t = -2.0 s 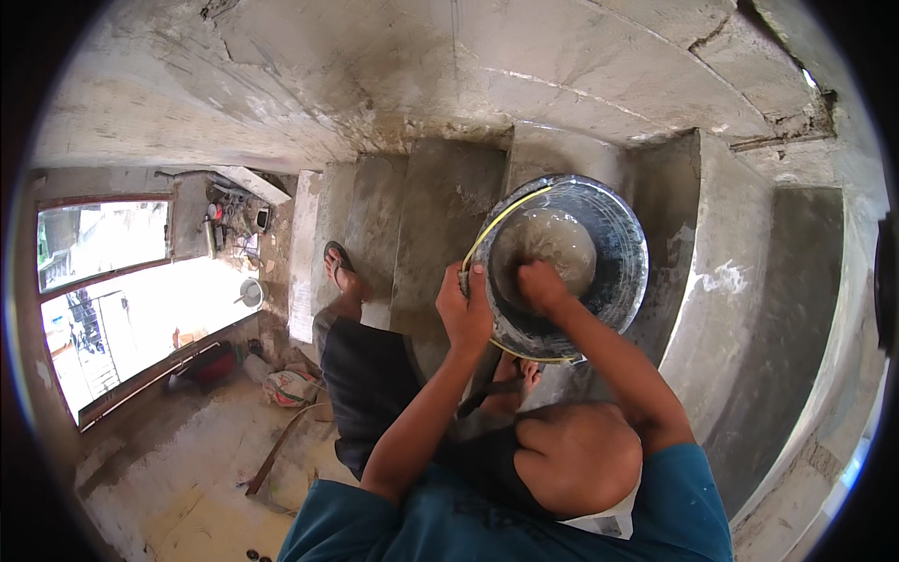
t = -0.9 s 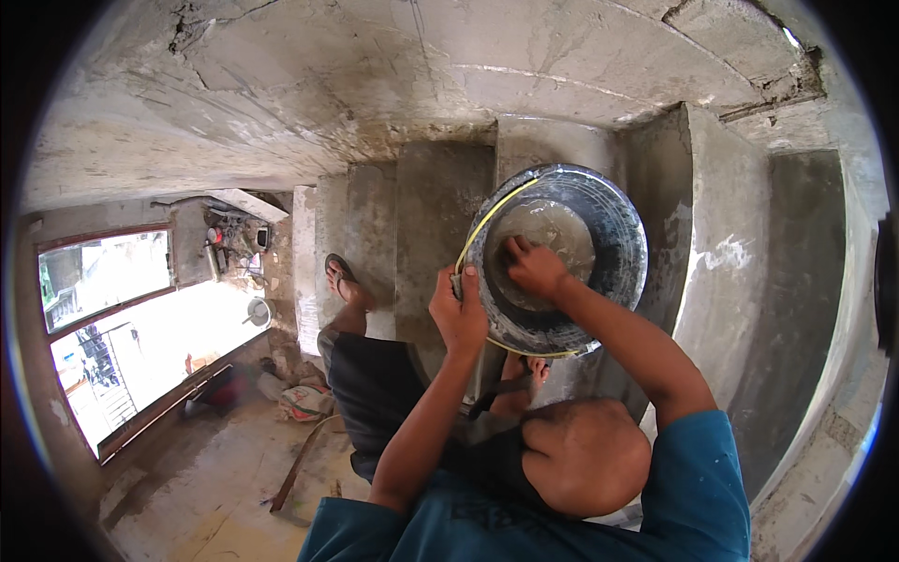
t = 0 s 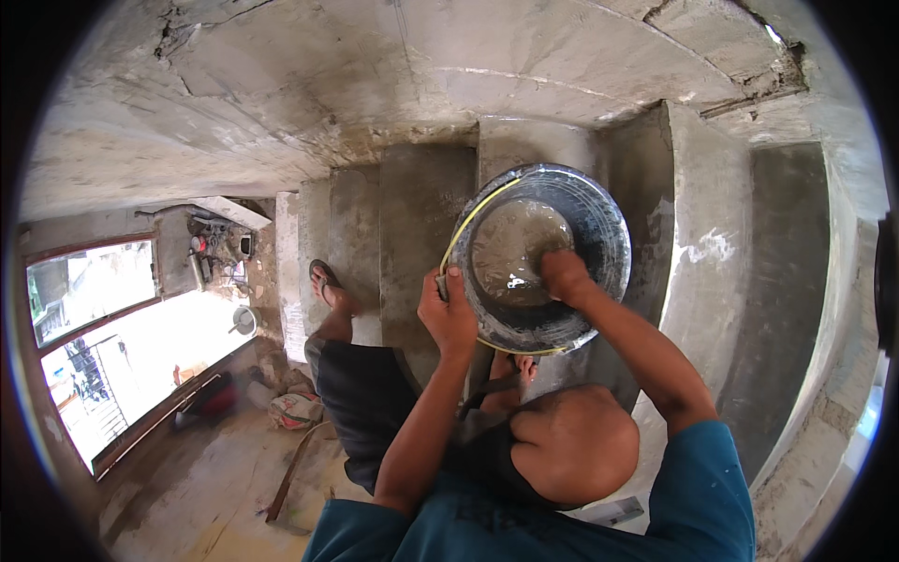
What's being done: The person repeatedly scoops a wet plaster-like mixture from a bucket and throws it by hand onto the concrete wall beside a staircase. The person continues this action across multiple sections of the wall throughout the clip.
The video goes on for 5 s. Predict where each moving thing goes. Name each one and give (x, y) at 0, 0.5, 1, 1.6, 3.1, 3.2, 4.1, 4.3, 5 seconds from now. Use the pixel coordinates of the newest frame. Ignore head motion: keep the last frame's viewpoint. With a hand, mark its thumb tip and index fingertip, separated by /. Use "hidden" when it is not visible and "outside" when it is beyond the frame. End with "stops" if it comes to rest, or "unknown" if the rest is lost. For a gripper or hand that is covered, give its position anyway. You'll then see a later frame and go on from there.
right hand: (547, 279)/(548, 281) (507, 287)/(507, 283) (515, 238)/(518, 234) (551, 260)/(551, 262) (507, 246)/(508, 235) (504, 248)/(506, 236) (534, 299)/(536, 300) (537, 272)/(540, 268) (543, 242)/(547, 239)

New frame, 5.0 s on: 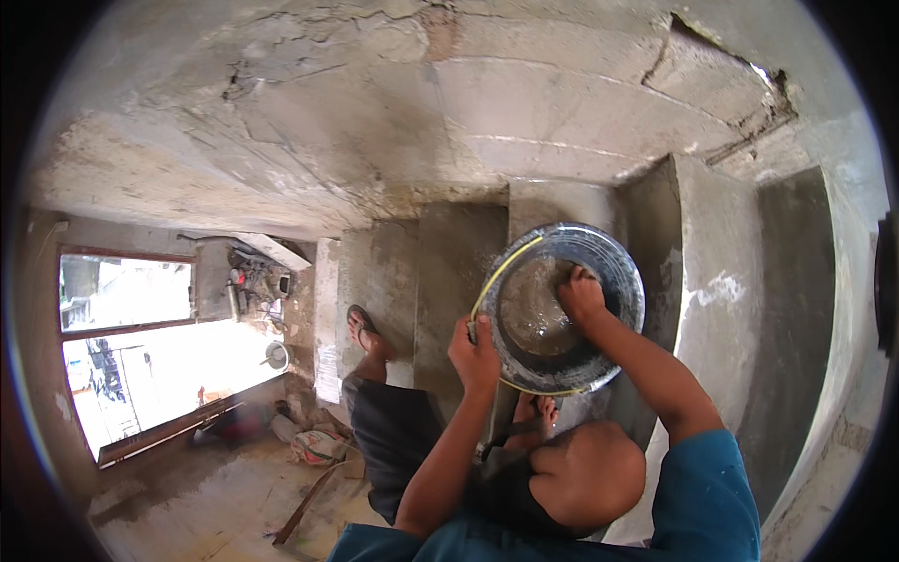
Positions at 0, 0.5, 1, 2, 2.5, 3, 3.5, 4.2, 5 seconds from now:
black bucket with yellow handle: (559, 309) (559, 309) (560, 309) (559, 309) (561, 309) (560, 309) (560, 310) (556, 307) (504, 323)
left hand: (484, 317)/(480, 318) (484, 316)/(482, 316) (484, 315)/(480, 315) (482, 316)/(479, 317) (481, 316)/(480, 318) (481, 316)/(478, 317) (480, 316)/(478, 316) (482, 315)/(475, 321) (449, 367)/(453, 345)
right hand: (568, 295)/(571, 292) (543, 349)/(546, 343) (542, 317)/(542, 303) (527, 338)/(518, 327) (526, 336)/(519, 321) (536, 336)/(534, 332) (566, 333)/(564, 330) (561, 298)/(557, 291) (541, 306)/(536, 313)

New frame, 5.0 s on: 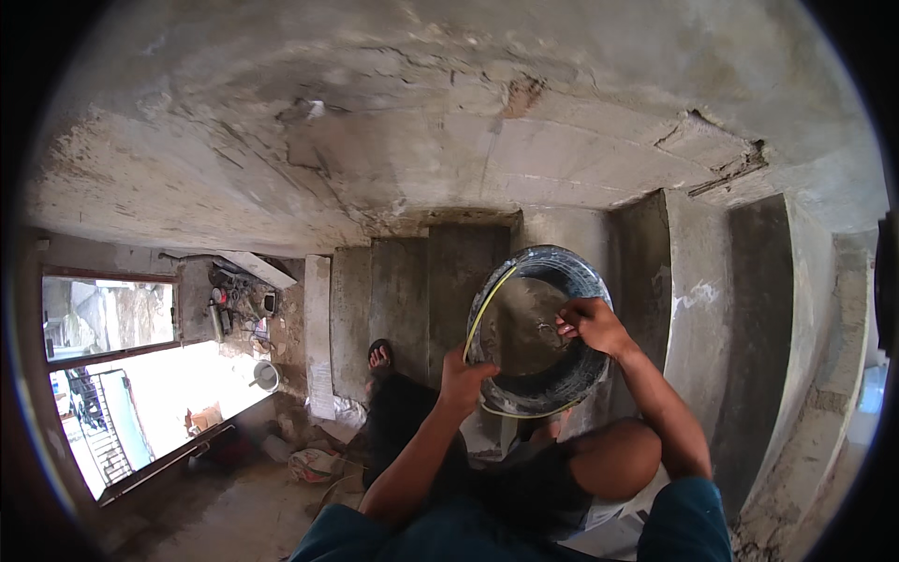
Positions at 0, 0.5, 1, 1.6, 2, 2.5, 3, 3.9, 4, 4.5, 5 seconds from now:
black bucket with yellow handle: (541, 332) (383, 374) (306, 362) (307, 331) (301, 347) (294, 343) (309, 350) (322, 354) (311, 355) (319, 359) (315, 363)
left hand: (499, 372)/(497, 353) (349, 426)/(343, 405) (293, 408)/(289, 386) (286, 386)/(282, 368) (281, 395)/(281, 374) (282, 393)/(278, 371) (285, 398)/(280, 375) (297, 401)/(290, 374) (293, 402)/(288, 376) (293, 405)/(288, 377) (290, 406)/(287, 384)
right hand: (566, 316)/(560, 322) (427, 335)/(416, 334) (344, 267)/(326, 258) (370, 302)/(359, 304) (291, 139)/(263, 156) (347, 233)/(316, 228) (381, 315)/(369, 314) (379, 307)/(371, 300) (357, 258)/(349, 243) (391, 304)/(382, 300) (348, 207)/(327, 211)

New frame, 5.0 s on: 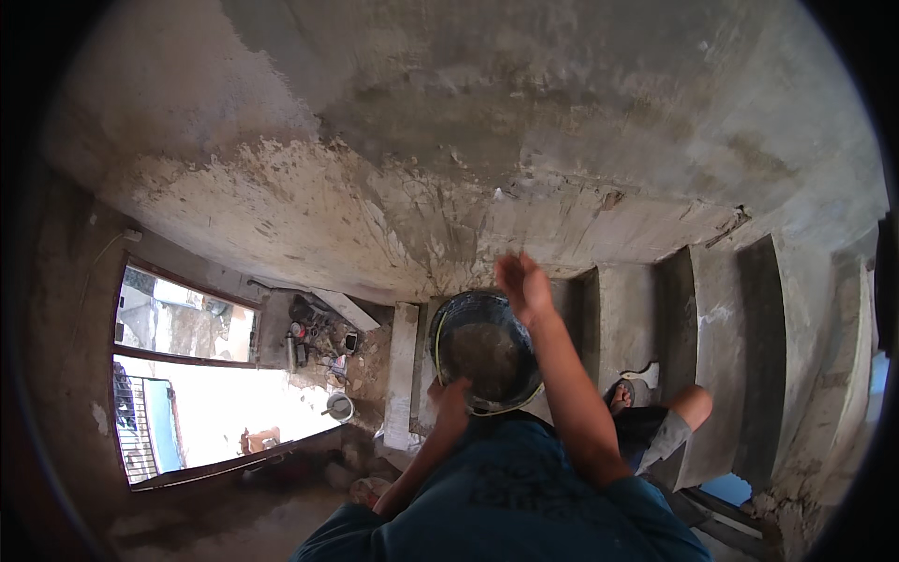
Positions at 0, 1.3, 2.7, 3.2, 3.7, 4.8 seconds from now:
black bucket with yellow handle: (487, 351) (479, 357) (488, 358) (500, 354) (502, 352) (511, 346)
left hand: (465, 381)/(458, 370) (460, 383)/(450, 369) (465, 378)/(457, 367) (473, 381)/(467, 366) (477, 377)/(470, 359) (478, 366)/(474, 345)
right hand: (524, 255)/(506, 256) (501, 263)/(476, 266) (505, 275)/(479, 271) (513, 341)/(501, 340) (527, 307)/(515, 302) (546, 308)/(530, 296)

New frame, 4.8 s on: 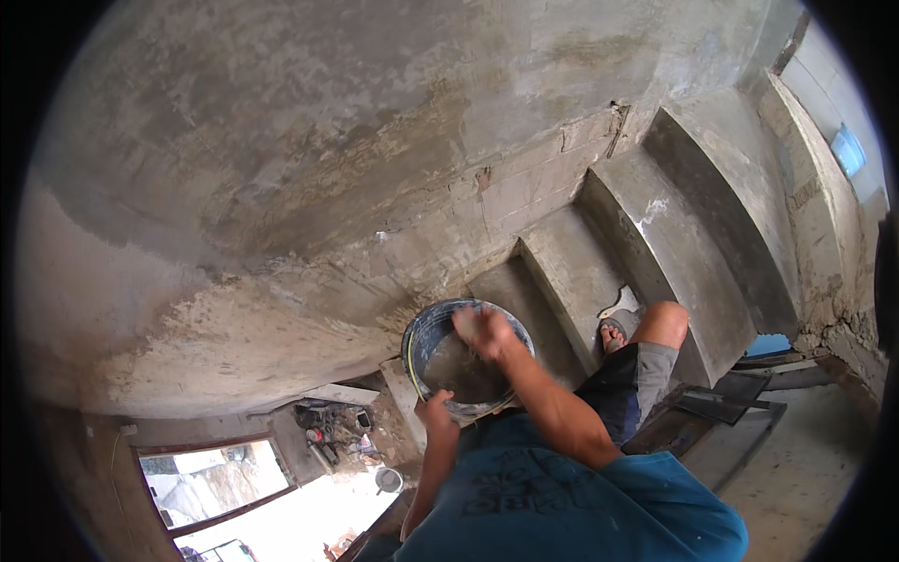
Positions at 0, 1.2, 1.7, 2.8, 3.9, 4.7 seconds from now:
black bucket with yellow handle: (468, 360) (480, 361) (490, 359) (498, 350) (501, 347) (471, 369)
left hand: (448, 393)/(437, 377) (463, 394)/(448, 376) (469, 391)/(458, 376) (474, 382)/(464, 365) (478, 379)/(467, 363) (458, 404)/(449, 391)
right hand: (485, 307)/(464, 304) (504, 322)/(491, 326) (535, 214)/(511, 213) (514, 337)/(504, 338) (595, 216)/(566, 203) (459, 277)/(439, 279)

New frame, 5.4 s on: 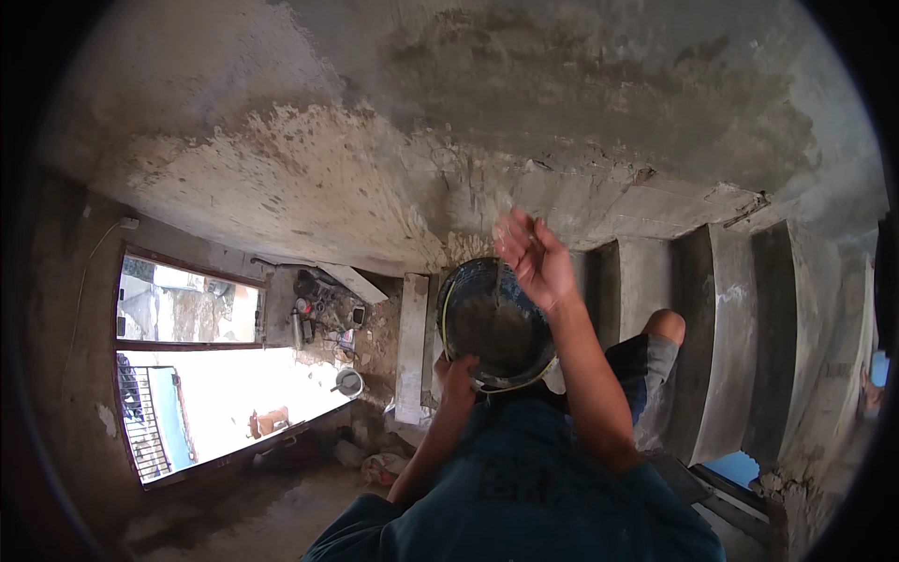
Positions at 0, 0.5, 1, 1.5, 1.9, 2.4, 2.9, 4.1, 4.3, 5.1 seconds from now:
black bucket with yellow handle: (497, 325) (489, 317) (473, 286) (463, 267) (477, 249) (474, 252) (462, 266) (548, 264) (557, 263) (568, 272)
left hand: (474, 360)/(468, 344) (465, 355)/(458, 338) (456, 324)/(450, 312) (461, 300)/(455, 291) (473, 293)/(463, 284) (469, 289)/(461, 280) (439, 308)/(436, 308) (510, 267)/(512, 250) (518, 262)/(522, 247) (532, 263)/(538, 253)
right hand: (536, 239)/(519, 229) (504, 301)/(494, 298) (493, 210)/(477, 213) (480, 202)/(463, 201) (483, 249)/(479, 248) (491, 176)/(474, 176) (465, 273)/(465, 277) (543, 259)/(535, 262) (554, 263)/(546, 264) (566, 281)/(556, 279)

